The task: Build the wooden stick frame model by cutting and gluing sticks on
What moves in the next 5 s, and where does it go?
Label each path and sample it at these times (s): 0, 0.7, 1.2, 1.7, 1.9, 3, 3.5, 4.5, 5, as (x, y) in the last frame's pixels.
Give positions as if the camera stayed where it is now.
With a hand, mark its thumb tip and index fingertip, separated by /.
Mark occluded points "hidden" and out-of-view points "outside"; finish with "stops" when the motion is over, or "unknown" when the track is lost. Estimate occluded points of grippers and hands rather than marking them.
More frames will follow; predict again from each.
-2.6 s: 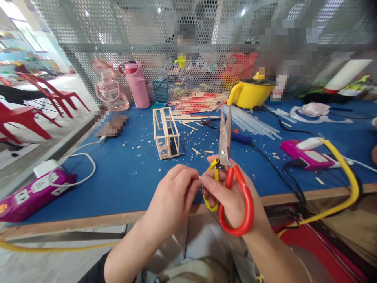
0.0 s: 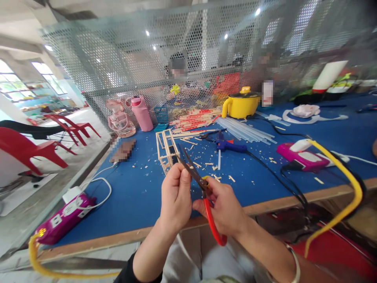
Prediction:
scissors with red and yellow handles: (204, 189) (232, 215) (220, 221) (224, 221) (224, 221) (281, 193) (242, 165) (237, 164) (237, 164)
short wooden stick piece: (190, 167) hidden hidden hidden hidden hidden hidden (167, 165) (166, 162)
left hand: (189, 167)/(194, 176) outside/(232, 213) unknown
right hand: (192, 204)/(199, 194) (232, 252)/(234, 260) (212, 237)/(218, 254) (212, 225)/(223, 243) (213, 227)/(225, 244) (273, 198)/(297, 210) (244, 173)/(259, 167) (170, 166)/(170, 168) (170, 164)/(170, 164)

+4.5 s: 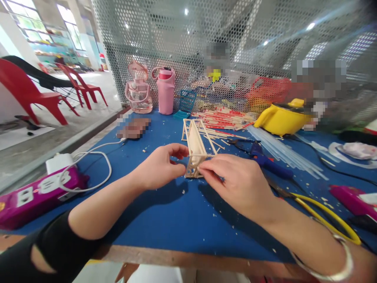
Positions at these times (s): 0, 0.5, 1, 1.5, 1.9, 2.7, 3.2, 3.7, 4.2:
left hand: (185, 170)/(192, 158) (197, 166)/(200, 164) (196, 166)/(202, 164) (196, 169)/(200, 169) (201, 162)/(200, 169) (202, 160)/(202, 166) (206, 166)/(205, 165) stops
right hand: (204, 172)/(201, 174) (200, 168)/(199, 168) (199, 165)/(201, 167) (201, 165)/(204, 166) (202, 165)/(207, 169) (204, 162)/(202, 138) (206, 163)/(203, 139) (206, 161)/(204, 137) (207, 162)/(202, 141)

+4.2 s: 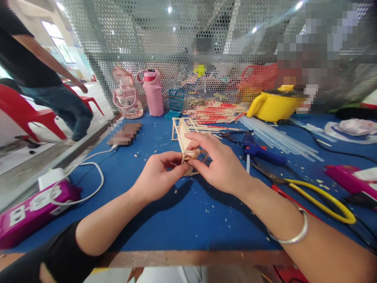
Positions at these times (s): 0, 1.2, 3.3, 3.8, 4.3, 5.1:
blue hot glue gun: (256, 149) (256, 149) outside (323, 153) (271, 170) (239, 167)
left hand: (191, 165)/(195, 160) (191, 171)/(194, 163) (210, 201)/(198, 190) (310, 230)/(289, 209) (186, 182)/(175, 170) (186, 175)/(180, 178)
right hand: (193, 158)/(184, 138) (190, 162)/(190, 160) (350, 143)/(337, 147) unknown

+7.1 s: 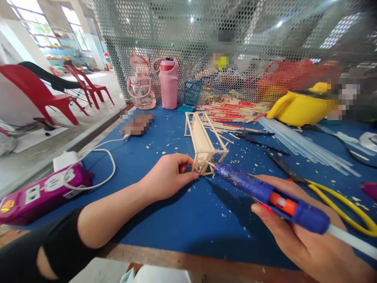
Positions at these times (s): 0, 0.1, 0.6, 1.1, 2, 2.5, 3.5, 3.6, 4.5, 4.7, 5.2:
blue hot glue gun: hidden (271, 195) (262, 218) (234, 205) (248, 205) (252, 205) (255, 210) (249, 206) (312, 161) (278, 154) (286, 159)
short wooden stick piece: hidden hidden hidden hidden hidden hidden hidden hidden hidden (178, 183) (210, 205)
left hand: (199, 175)/(194, 176) (199, 175)/(194, 176) (199, 175)/(194, 176) (198, 174)/(192, 177) (199, 174)/(192, 177) (198, 174)/(192, 177) (199, 174)/(192, 177) (199, 173)/(193, 177) (182, 166)/(187, 160) (182, 181)/(187, 177) (222, 199)/(203, 168)

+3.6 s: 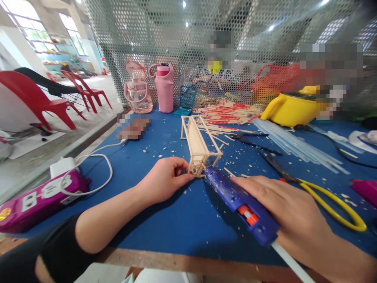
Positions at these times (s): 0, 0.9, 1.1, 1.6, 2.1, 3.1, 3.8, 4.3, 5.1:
blue hot glue gun: (242, 206) (305, 160) (272, 155) (275, 158) stops
short wooden stick piece: hidden hidden (171, 185) (204, 207) (201, 202) (197, 164) stops
left hand: (195, 176)/(189, 179) (178, 169)/(183, 163) (177, 184)/(182, 180) (214, 200)/(197, 170) (205, 201)/(197, 174) (198, 165)/(197, 163) (200, 164)/(201, 167) (201, 164)/(206, 163) (202, 164)/(204, 165)
right hand: (253, 205)/(236, 183) (323, 172)/(310, 149) (293, 156)/(284, 146) (203, 213)/(204, 215) (207, 201)/(207, 211) (202, 162)/(205, 168) (202, 162)/(202, 165) (201, 164)/(205, 168) (205, 164)/(205, 167)

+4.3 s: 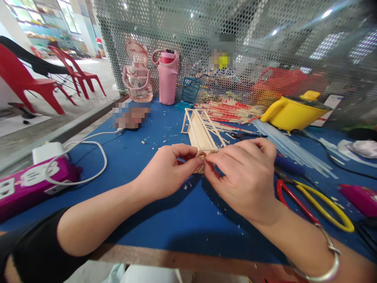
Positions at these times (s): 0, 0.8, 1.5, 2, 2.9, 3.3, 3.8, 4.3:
short wooden stick piece: (203, 157) (204, 158) (207, 158) (223, 156) (206, 159) stops
left hand: (207, 159)/(211, 159) (208, 159)/(208, 160) (208, 158)/(206, 160) (209, 163)/(203, 157) (212, 160)/(209, 160) (208, 158)/(205, 161) stops
right hand: (206, 159)/(209, 163) (210, 159)/(210, 162) (213, 158)/(213, 159) (232, 159)/(234, 154) (211, 157)/(217, 166) (240, 158)/(232, 154) (211, 157)/(210, 146) (212, 156)/(210, 148)

